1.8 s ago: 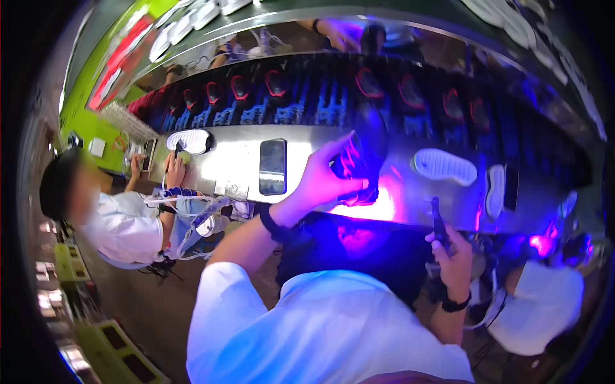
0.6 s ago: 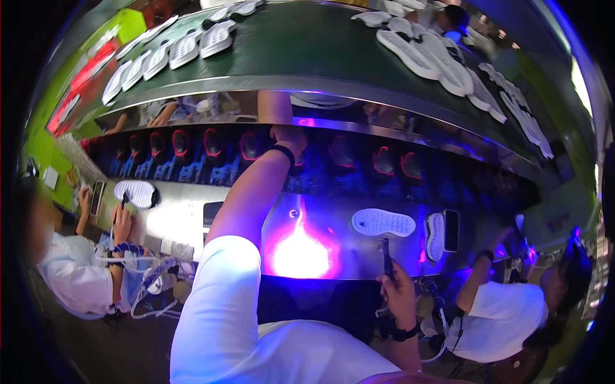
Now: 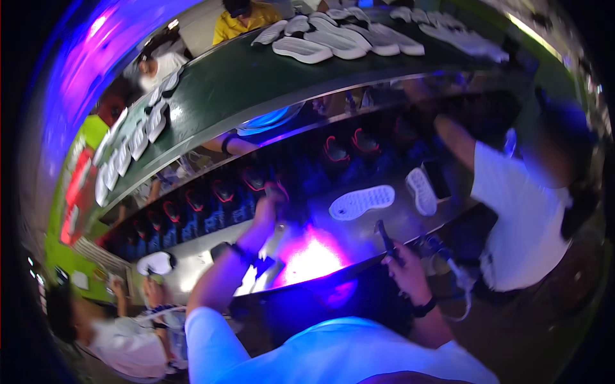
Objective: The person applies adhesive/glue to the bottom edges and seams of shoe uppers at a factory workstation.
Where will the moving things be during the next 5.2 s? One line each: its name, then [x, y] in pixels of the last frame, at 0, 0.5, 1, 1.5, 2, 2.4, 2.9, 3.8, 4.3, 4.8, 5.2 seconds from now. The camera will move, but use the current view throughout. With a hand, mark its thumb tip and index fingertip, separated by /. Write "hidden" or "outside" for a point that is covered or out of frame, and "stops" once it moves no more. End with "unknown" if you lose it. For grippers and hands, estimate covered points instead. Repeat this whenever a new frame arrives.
glue brush with hose: [386, 240] [393, 238] [373, 254] [324, 251] [333, 270] [338, 281] [347, 284] [361, 262] [344, 235] [357, 236] [359, 246]
black shoe upper with red trim: [278, 197] [304, 258] [274, 276] [280, 287] [282, 287] [280, 287] [283, 284] [300, 253] [284, 240] [310, 263] [318, 275]
left hand: [280, 200]/[280, 198] [329, 267]/[316, 234] [302, 273]/[275, 249] [308, 311]/[300, 297] [305, 310]/[305, 295] [304, 310]/[303, 294] [320, 303]/[304, 277] [334, 264]/[310, 230] [293, 261]/[282, 224] [331, 297]/[324, 247] [333, 294]/[330, 257]
right hand: [387, 260]/[388, 242] [390, 255]/[392, 238] [374, 265]/[374, 248] [328, 260]/[325, 250] [336, 280]/[333, 268] [343, 292]/[340, 280] [351, 294]/[345, 282] [370, 278]/[366, 260] [349, 253]/[347, 238] [365, 251]/[358, 231] [369, 262]/[361, 247]

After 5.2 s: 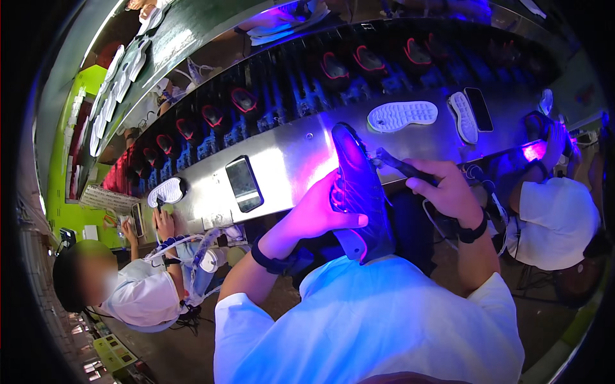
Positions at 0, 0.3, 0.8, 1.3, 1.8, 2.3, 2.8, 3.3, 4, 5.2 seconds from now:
glue brush with hose: [400, 166] [397, 187] [399, 208] [432, 214] [418, 188] [389, 170] [407, 192] [402, 168] [424, 147] [429, 154]
black shoe upper with red trim: [359, 194] [343, 191] [321, 186] [360, 187] [334, 195] [318, 192] [325, 204] [348, 165] [258, 94] [246, 94]
black shoe upper with red trim: [368, 59] [368, 59] [368, 59] [368, 59] [368, 59] [368, 59] [368, 59] [368, 59] [368, 59] [341, 60]
left hand: [368, 221]/[364, 175] [353, 202]/[356, 174] [335, 188]/[334, 163] [362, 179]/[360, 159] [324, 173]/[344, 177] [311, 186]/[350, 191] [329, 189]/[365, 197] [356, 188]/[353, 136] [268, 75]/[264, 81] [337, 55]/[329, 58]
right hand: [409, 187]/[401, 167] [402, 201]/[399, 182] [401, 216]/[392, 199] [438, 232]/[432, 213] [428, 203]/[421, 181] [399, 185]/[386, 160] [405, 207]/[400, 186] [401, 182]/[402, 159] [425, 168]/[425, 151] [426, 175]/[429, 158]

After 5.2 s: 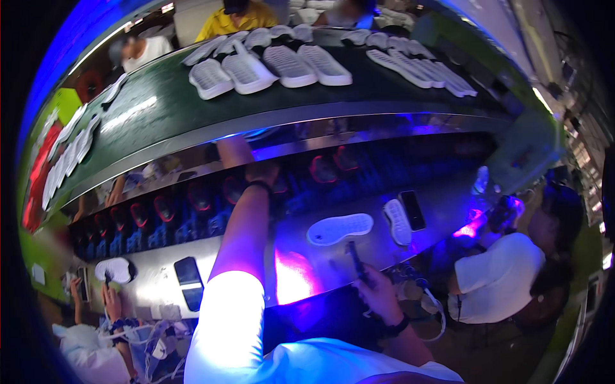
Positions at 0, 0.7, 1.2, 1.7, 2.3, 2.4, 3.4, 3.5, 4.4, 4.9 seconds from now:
glue brush with hose: [357, 263] [337, 262] [302, 278] [312, 306] [317, 311] [320, 315] [351, 302] [351, 295] [327, 256] [345, 276]
black shoe upper with red trim: [274, 179] [251, 287] [267, 310] [268, 309] [270, 310] [269, 309] [295, 289] [293, 284] [285, 276] [309, 300]
left hand: [275, 160]/[268, 161] [271, 288]/[244, 258] [294, 337]/[277, 317] [284, 336]/[280, 320] [287, 337]/[281, 316] [290, 336]/[281, 314] [323, 299]/[299, 264] [320, 289]/[297, 261] [292, 308]/[277, 259] [318, 317]/[310, 282]
right hand: [355, 283]/[358, 266] [339, 278]/[336, 261] [306, 288]/[303, 274] [316, 317]/[309, 303] [324, 321]/[316, 307] [325, 324]/[318, 310] [353, 318]/[352, 299] [355, 312]/[354, 292] [332, 270]/[325, 248] [353, 288]/[344, 271]

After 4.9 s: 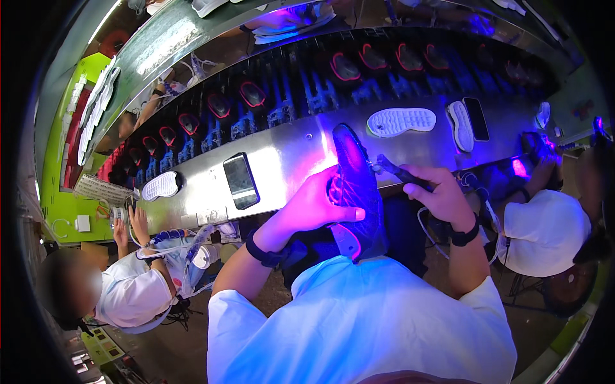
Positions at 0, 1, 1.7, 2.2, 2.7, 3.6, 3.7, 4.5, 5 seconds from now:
glue brush with hose: [399, 172] [383, 168] [415, 208] [416, 200] [389, 176] [411, 192] [414, 191] [405, 162] [435, 155]
black shoe upper with red trim: [356, 194] [332, 191] [365, 193] [334, 187] [307, 194] [346, 191] [343, 194] [288, 112] [260, 87]
left hand: [364, 216]/[359, 176] [340, 193]/[343, 172] [364, 185]/[361, 171] [333, 172]/[338, 167] [300, 174]/[322, 177] [332, 183]/[375, 199] [332, 182]/[372, 196] [291, 103]/[278, 97] [285, 66]/[278, 60]
right hand: [406, 188]/[398, 166] [388, 184]/[383, 165] [424, 221]/[415, 202] [426, 213]/[414, 194] [398, 192]/[387, 166] [415, 201]/[408, 179] [415, 203]/[410, 182] [407, 180]/[406, 164] [434, 172]/[434, 156]

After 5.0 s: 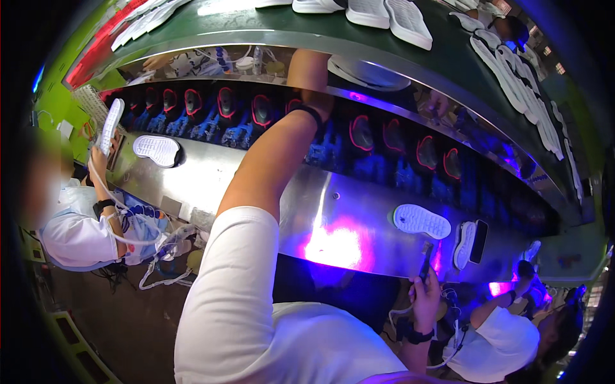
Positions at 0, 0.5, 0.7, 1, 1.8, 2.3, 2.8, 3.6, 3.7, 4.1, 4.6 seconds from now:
glue brush with hose: [425, 264] [420, 257] [422, 258] [433, 264] [401, 264] [369, 257] [361, 292] [372, 299] [373, 300] [383, 302] [383, 311]
black shoe upper with red trim: [300, 108] [291, 127] stops
black shoe upper with red trim: [394, 135] [394, 135] [394, 135] [394, 141] [353, 273] [326, 278] [325, 276] [340, 284] [343, 286] [361, 291] [363, 290]
black shoe upper with red trim: [361, 132] [354, 128] [348, 125] [334, 132] stops
left hand: [333, 95]/[329, 85] [353, 106]/[350, 103] [353, 112]/[348, 107] [398, 116]/[391, 113] [344, 269]/[339, 230] [329, 306]/[330, 286] [319, 300]/[330, 288] [342, 305]/[351, 283] [347, 305]/[356, 281] [359, 300]/[372, 273] [367, 297]/[374, 269]
right hand: [416, 278]/[424, 263] [412, 272]/[420, 257] [414, 273]/[422, 258] [423, 277]/[433, 263] [397, 274]/[403, 257] [371, 267]/[373, 253] [360, 303]/[360, 286] [371, 311]/[371, 295] [373, 312]/[373, 296] [380, 317]/[382, 299] [380, 325]/[381, 307]

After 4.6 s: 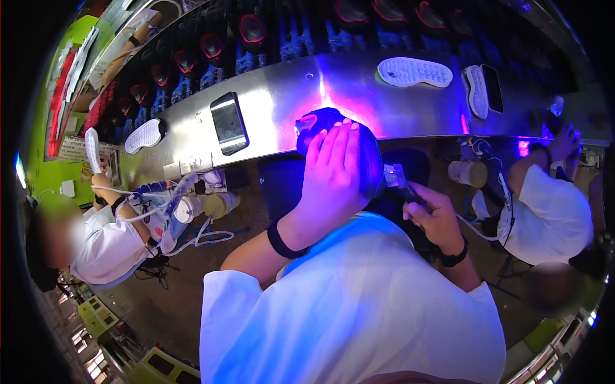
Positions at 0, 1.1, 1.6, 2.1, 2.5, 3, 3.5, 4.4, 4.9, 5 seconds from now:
glue brush with hose: [405, 188] [408, 110] [417, 96] [415, 97] [392, 111] [396, 133] [439, 152] [387, 112] [422, 140] [420, 119]
black shoe upper with red trim: [344, 149] [350, 88] [362, 117] [364, 136] [353, 137] [338, 121] [361, 124] [333, 137] [356, 134] [363, 136]
left hand: [371, 171]/[356, 124] [326, 131]/[320, 67] [362, 172]/[355, 94] [370, 167]/[365, 112] [349, 143]/[349, 117] [335, 121]/[331, 102] [355, 104]/[359, 108] [310, 134]/[354, 148] [317, 125]/[364, 132] [334, 111]/[368, 110]
right hand: [407, 207]/[400, 184] [401, 125]/[399, 102] [426, 118]/[417, 90] [422, 116]/[417, 91] [401, 130]/[392, 107] [406, 148]/[397, 127] [446, 173]/[441, 145] [396, 130]/[386, 102] [416, 150]/[410, 126] [418, 134]/[414, 106]

